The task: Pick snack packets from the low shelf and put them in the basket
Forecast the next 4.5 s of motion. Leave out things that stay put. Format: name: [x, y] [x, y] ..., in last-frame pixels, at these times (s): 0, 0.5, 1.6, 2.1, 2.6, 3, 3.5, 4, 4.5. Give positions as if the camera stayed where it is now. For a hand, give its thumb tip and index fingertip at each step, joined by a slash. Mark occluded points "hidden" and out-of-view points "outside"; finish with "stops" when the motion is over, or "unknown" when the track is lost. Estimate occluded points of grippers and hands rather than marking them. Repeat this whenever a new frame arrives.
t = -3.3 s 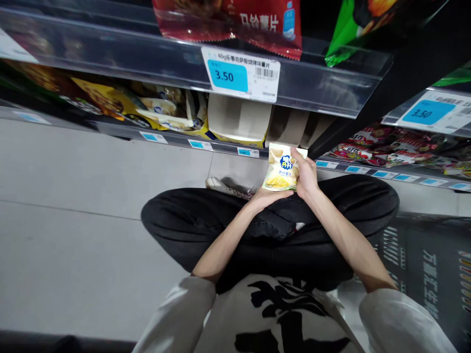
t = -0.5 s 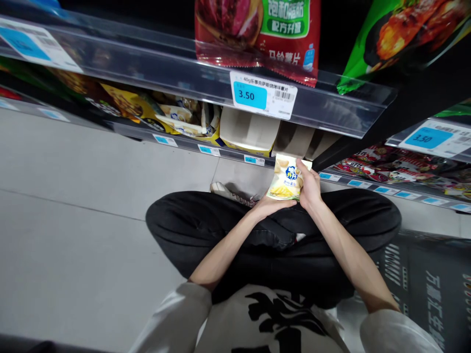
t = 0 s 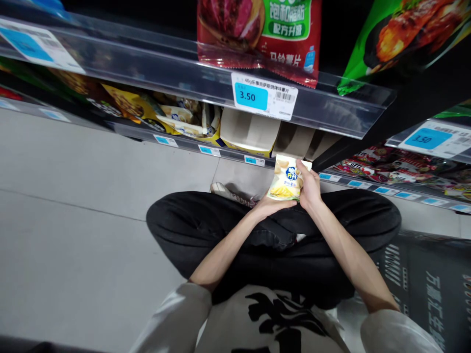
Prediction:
left hand: [297, 203]/[293, 185] [297, 203]/[292, 184] [293, 198]/[288, 183] [276, 191]/[288, 194] [281, 197]/[294, 199] [280, 195]/[295, 198] [280, 195]/[295, 197] [280, 195]/[293, 197] [287, 196]/[293, 198]
right hand: [295, 159]/[297, 165] [296, 160]/[297, 165] [299, 158]/[296, 164] [311, 155]/[279, 156] [314, 155]/[290, 159] [315, 154]/[290, 158] [311, 155]/[289, 159] [311, 155]/[289, 159] [304, 156]/[285, 160]

